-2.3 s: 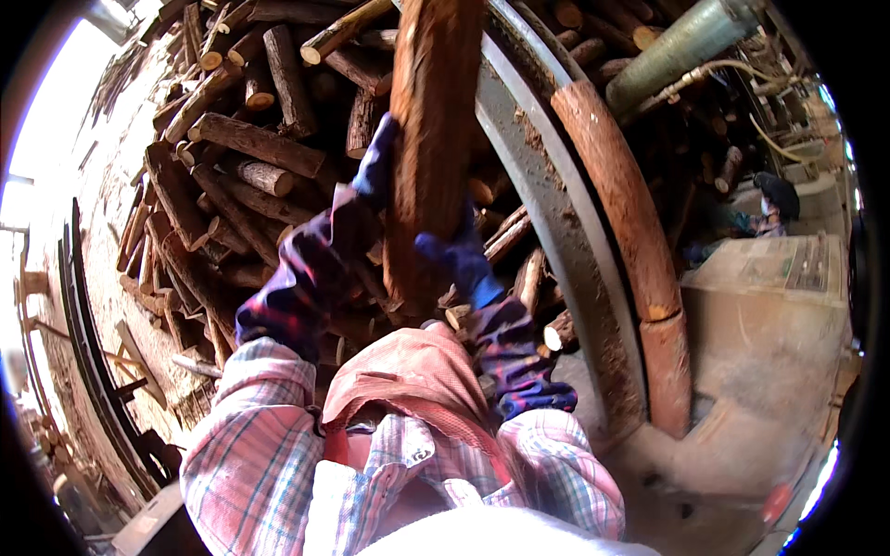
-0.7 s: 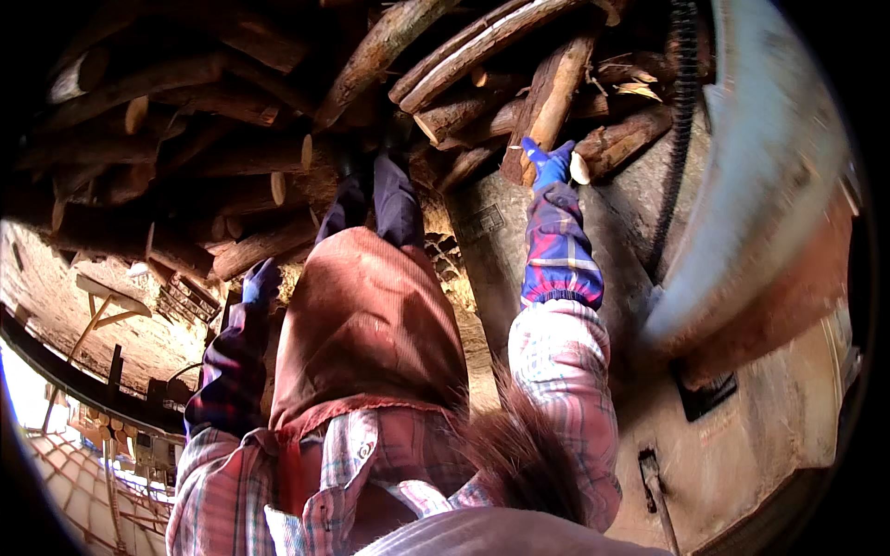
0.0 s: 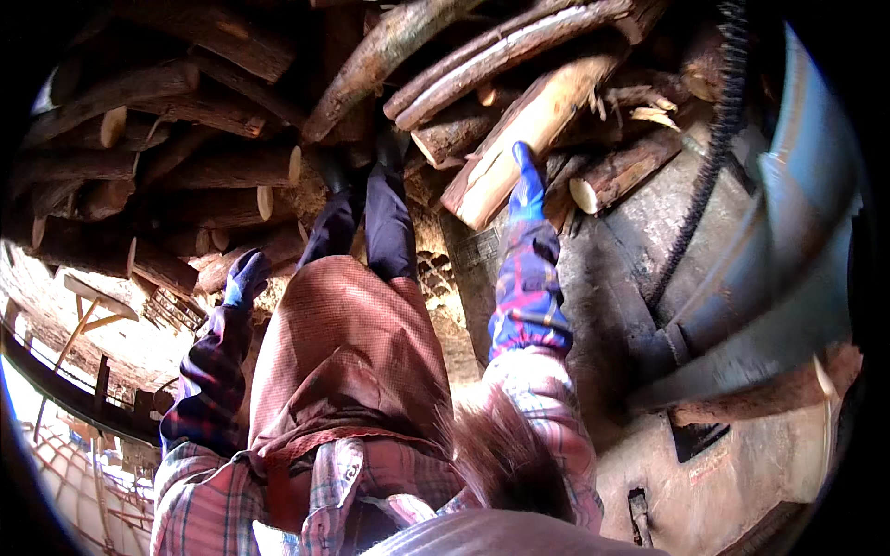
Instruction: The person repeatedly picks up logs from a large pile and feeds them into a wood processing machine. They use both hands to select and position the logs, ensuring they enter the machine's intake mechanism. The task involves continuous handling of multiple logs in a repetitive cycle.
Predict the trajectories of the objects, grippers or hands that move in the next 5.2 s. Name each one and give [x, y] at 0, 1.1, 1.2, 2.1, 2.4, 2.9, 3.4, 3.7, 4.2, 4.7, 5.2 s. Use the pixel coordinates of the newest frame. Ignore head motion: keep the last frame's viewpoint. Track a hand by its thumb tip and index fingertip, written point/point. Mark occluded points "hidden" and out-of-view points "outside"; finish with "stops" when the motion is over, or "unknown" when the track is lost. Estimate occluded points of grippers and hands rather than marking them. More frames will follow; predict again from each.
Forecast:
slim pale knotted log: [378, 58] [378, 58] [378, 58] [378, 58] [414, 54] [256, 172] [160, 364] hidden hidden hidden hidden

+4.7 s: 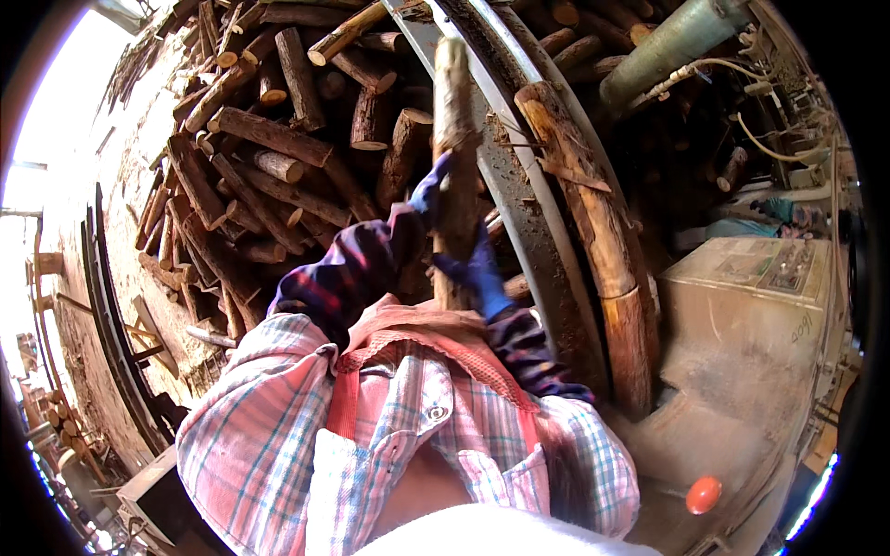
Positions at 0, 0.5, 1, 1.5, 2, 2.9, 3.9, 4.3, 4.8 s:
slim pale knotted log: [455, 167] [540, 7] [521, 71] [592, 237] stops
grooved brown bark log: [469, 237] [469, 237] [469, 237] [469, 237] [481, 245] [421, 142] [534, 14] [504, 44] [525, 67]
left hand: [437, 161]/[459, 161] [447, 136]/[429, 113] [317, 351]/[324, 362] [355, 340]/[353, 341] [352, 377]/[353, 383] [427, 161]/[403, 137] [366, 190]/[356, 183] [324, 346]/[330, 358] [354, 302]/[360, 302]
right hand: [444, 251]/[467, 211] [520, 27]/[554, 2] [521, 116]/[545, 81] [445, 261]/[458, 260] [479, 230]/[496, 242] [428, 207]/[437, 179] [517, 17]/outside [515, 86]/[544, 56] [536, 99]/[560, 70]

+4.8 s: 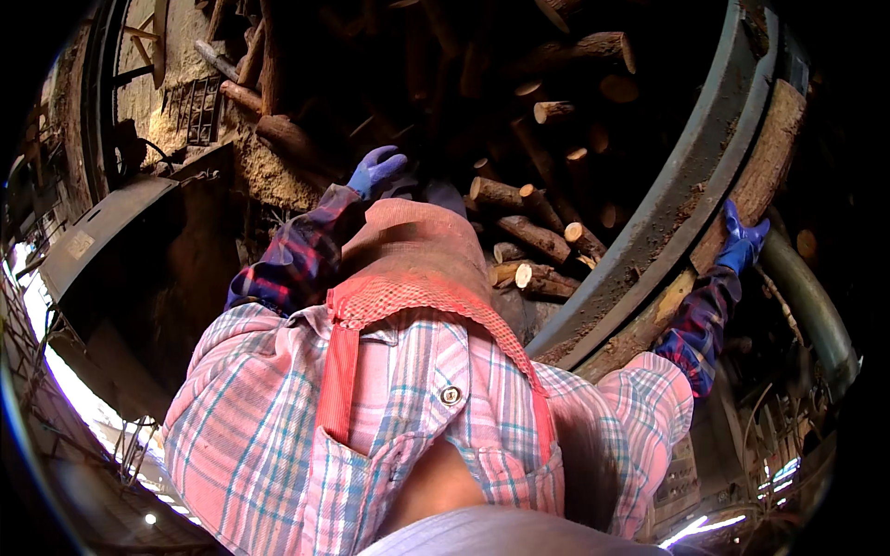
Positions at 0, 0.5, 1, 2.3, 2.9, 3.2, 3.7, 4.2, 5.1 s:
grooved brown bark log: [755, 174] [687, 274] stops
slim smooth tan log: [553, 111] [553, 111] [556, 130] [735, 181] [769, 135] [765, 149] [816, 253] [745, 212] [734, 154]
left hand: [399, 157]/[405, 157] [325, 206]/[318, 215] [330, 213]/[322, 221] [474, 71]/[478, 82] [338, 166]/[328, 181] [325, 149]/[322, 168] [316, 135]/[313, 146] [341, 131]/[329, 142] [276, 122]/[277, 126]
right hand: [731, 202]/[766, 217] [542, 117]/[549, 131] [550, 129]/[546, 132] [656, 204]/[668, 184] [732, 154]/[762, 170] [721, 170]/[755, 188] [803, 253]/[812, 247] [698, 236]/[732, 238] [411, 54]/[433, 50]

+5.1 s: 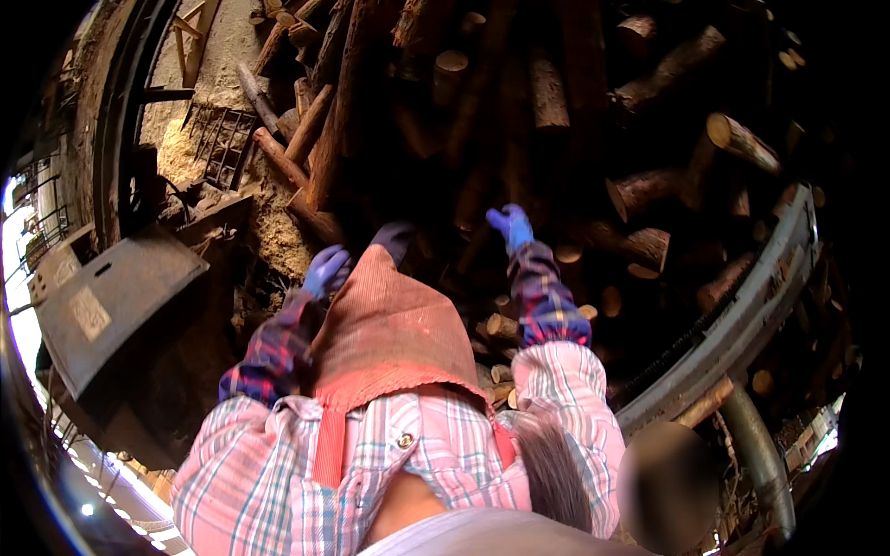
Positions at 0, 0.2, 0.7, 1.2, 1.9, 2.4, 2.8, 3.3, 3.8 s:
long slim brown log: [476, 97] [476, 97] [487, 152] [652, 360] [730, 380] [723, 396] [676, 430] stops
straight reddish bark log: [516, 125] [516, 125] [516, 125] [516, 125] [516, 125] [516, 125] [516, 125] [529, 111] [523, 327]
left hand: [346, 248]/[345, 251] [299, 283]/[290, 292] [385, 199]/[389, 192] [651, 365]/[655, 342] [443, 320]/[434, 310] [395, 291]/[386, 295] [384, 249]/[383, 241] [325, 255]/[324, 258] [495, 292]/[542, 279]
right hand: [493, 215]/[509, 209] [485, 124]/[505, 124] [475, 169]/[486, 167] [563, 381]/[589, 365] [685, 389]/[698, 394] [671, 411]/[690, 423] [541, 258]/[575, 248] [509, 161]/[538, 154] [531, 312]/[514, 316]

